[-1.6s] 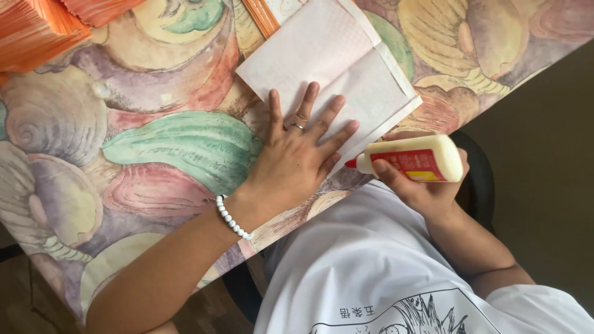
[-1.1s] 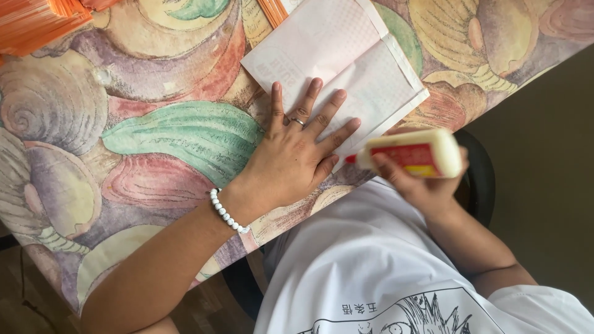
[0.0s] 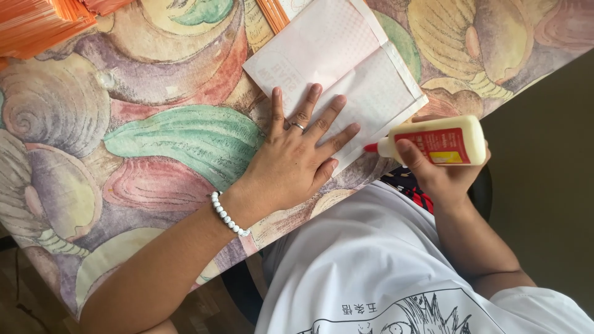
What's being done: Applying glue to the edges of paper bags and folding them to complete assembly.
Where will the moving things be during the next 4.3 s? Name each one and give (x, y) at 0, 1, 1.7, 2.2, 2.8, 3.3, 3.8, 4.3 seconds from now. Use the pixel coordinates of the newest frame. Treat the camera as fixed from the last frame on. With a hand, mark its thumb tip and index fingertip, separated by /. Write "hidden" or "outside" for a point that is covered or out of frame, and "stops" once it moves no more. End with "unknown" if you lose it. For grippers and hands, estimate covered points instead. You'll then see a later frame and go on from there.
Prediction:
white glue bottle with red cap: (432, 143) (497, 103) (471, 11) (478, 2) stops
orange and white Waffle Haus paper bag: (336, 79) (334, 78) (338, 86) (349, 90) (361, 129) (343, 162) (373, 131) (361, 106)
left hand: (338, 163)/(363, 124) (337, 164)/(361, 125) (320, 153)/(342, 141) (321, 151)/(345, 146) (320, 216)/(311, 181) (314, 115)/(326, 150) (314, 115)/(290, 150) (308, 130)/(318, 112)
right hand: (402, 139)/(419, 129) (470, 88)/(483, 84) (456, 18)/outside (386, 79)/outside (401, 71)/(404, 71) (369, 131)/(351, 115) (519, 5)/(372, 6) (387, 74)/outside

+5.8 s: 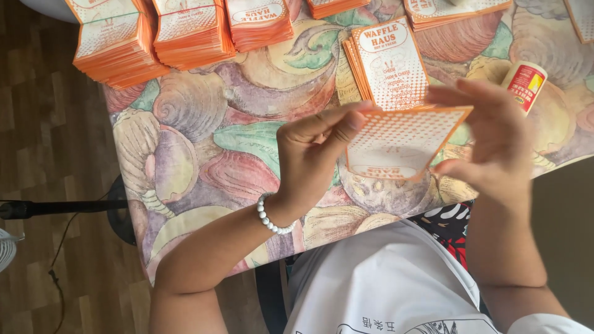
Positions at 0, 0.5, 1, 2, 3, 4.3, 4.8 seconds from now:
orange and white Waffle Haus paper bag: (404, 141) (413, 160) (406, 140) (414, 143) (415, 148) (402, 187) (399, 188)
left hand: (359, 120)/(368, 106) (389, 138)/(388, 135) (364, 118)/(366, 115) (361, 119)/(361, 127) (362, 122)/(367, 120) (343, 218)/(356, 185) (344, 215)/(358, 183)
right hand: (439, 174)/(463, 86) (431, 166)/(432, 104) (446, 137)/(476, 82) (469, 122)/(514, 67) (468, 123)/(511, 71) (444, 154)/(438, 147) (420, 166)/(417, 165)

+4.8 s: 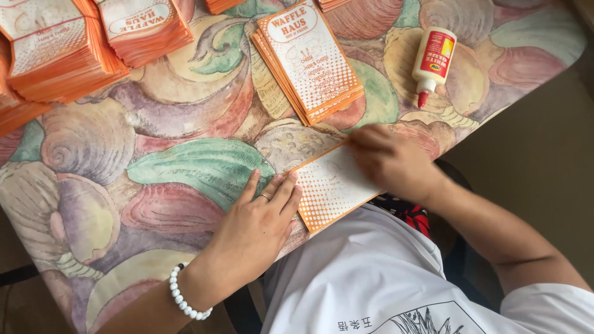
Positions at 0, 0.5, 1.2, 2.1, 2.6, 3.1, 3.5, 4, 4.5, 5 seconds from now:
orange and white Waffle Haus paper bag: (342, 181) (344, 179) (349, 182) (404, 149) hidden hidden hidden hidden hidden hidden
orange and white Waffle Haus paper bag: (309, 58) (309, 58) (309, 58) (309, 58) (309, 58) (306, 54) (326, 29) (286, 91) (316, 122) (332, 113)
left hand: (293, 222)/(300, 186) (309, 230)/(309, 189) (309, 219)/(312, 196) (336, 235)/(354, 210) (300, 189)/(304, 163) (313, 151)/(315, 112) (316, 158)/(316, 110) (311, 121)/(302, 87) (298, 116)/(307, 111) (302, 113)/(307, 114)
right hand: (357, 154)/(355, 152) (413, 200)/(418, 163) (371, 147)/(366, 131) (389, 190)/(397, 203) outside (340, 87)/(339, 47) (378, 41)/(391, 62) (359, 114)/(341, 111) (352, 119)/(356, 100) (375, 110)/(388, 90)

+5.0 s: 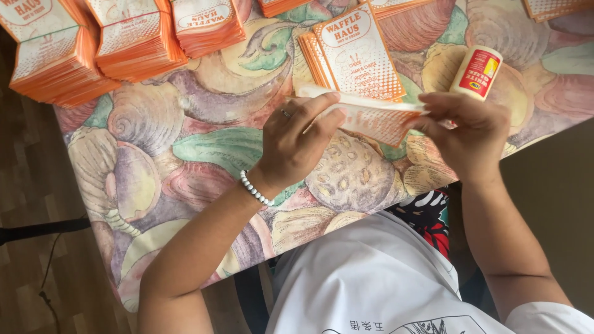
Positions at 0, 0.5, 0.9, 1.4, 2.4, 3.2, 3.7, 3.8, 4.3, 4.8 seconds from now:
white glue bottle with red cap: (476, 75) (476, 75) (476, 75) (468, 73) (392, 177) (397, 174) (408, 165) (400, 176) (408, 163) (415, 157)
orange and white Waffle Haus paper bag: (364, 115) (368, 112) (368, 127) (364, 137) (341, 125) (333, 128) stops
left hand: (336, 113)/(340, 114) (343, 130)/(345, 138) (342, 186)/(355, 172) (357, 189)/(383, 150) (341, 194)/(364, 158) (336, 195)/(363, 158) stops
right hand: (407, 119)/(423, 102) (421, 84)/(437, 73) (465, 80)/(478, 66) (463, 84)/(499, 49) (371, 185)/(385, 163) (385, 168)/(403, 160) (400, 155)/(420, 148) (389, 171)/(408, 162) (400, 153)/(419, 148) (411, 149)/(429, 143)

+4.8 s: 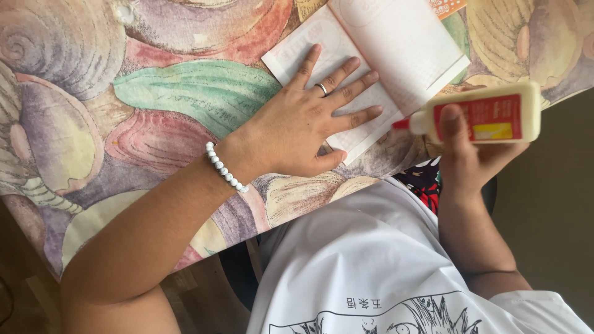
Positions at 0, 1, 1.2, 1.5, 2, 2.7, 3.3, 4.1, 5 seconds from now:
white glue bottle with red cap: (478, 116) (478, 114) (489, 108) (487, 116) outside (419, 168) (410, 175) (476, 142) (481, 136)
orange and white Waffle Haus paper bag: (366, 63) (366, 62) (367, 61) (367, 64) (343, 91) (365, 82) (361, 82) stops
left hand: (343, 154)/(384, 111) (344, 154)/(381, 110) (347, 154)/(382, 110) (349, 156)/(382, 110) (364, 147)/(385, 113) (352, 175)/(379, 138) (357, 182)/(372, 139) (346, 172)/(370, 139) (346, 171)/(370, 138)
right hand: (453, 103)/(472, 95) (454, 102)/(472, 97) (466, 95)/(482, 86) (460, 102)/(480, 95) outside/(593, 99) (379, 169)/(396, 152) (370, 174)/(387, 159) (443, 127)/(466, 122) (448, 127)/(473, 120)

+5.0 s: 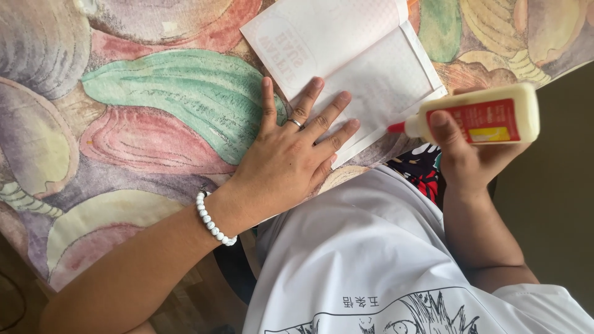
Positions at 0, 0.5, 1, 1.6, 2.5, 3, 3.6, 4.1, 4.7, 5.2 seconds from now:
white glue bottle with red cap: (476, 117) (508, 102) (544, 85) (503, 3) outside stops
orange and white Waffle Haus paper bag: (343, 63) (343, 65) (342, 63) (356, 72) (398, 119) (366, 175) (371, 93) (403, 112) (397, 154) (375, 104)
left hand: (335, 161)/(359, 124) (334, 161)/(358, 126) (337, 160)/(357, 125) (332, 154)/(349, 135) (241, 78)/(258, 128) (333, 124)/(347, 127) (300, 101)/(303, 78) (355, 104)/(361, 85) (357, 125)/(360, 112) (306, 73)/(306, 49)
right hand: (441, 109)/(469, 100) (471, 90)/(508, 81) (514, 69)/(565, 83) outside (436, 90)/(431, 81) (410, 134)/(386, 107) (440, 142)/outside (397, 109)/outside (413, 147)/(445, 72) (440, 134)/(483, 23)

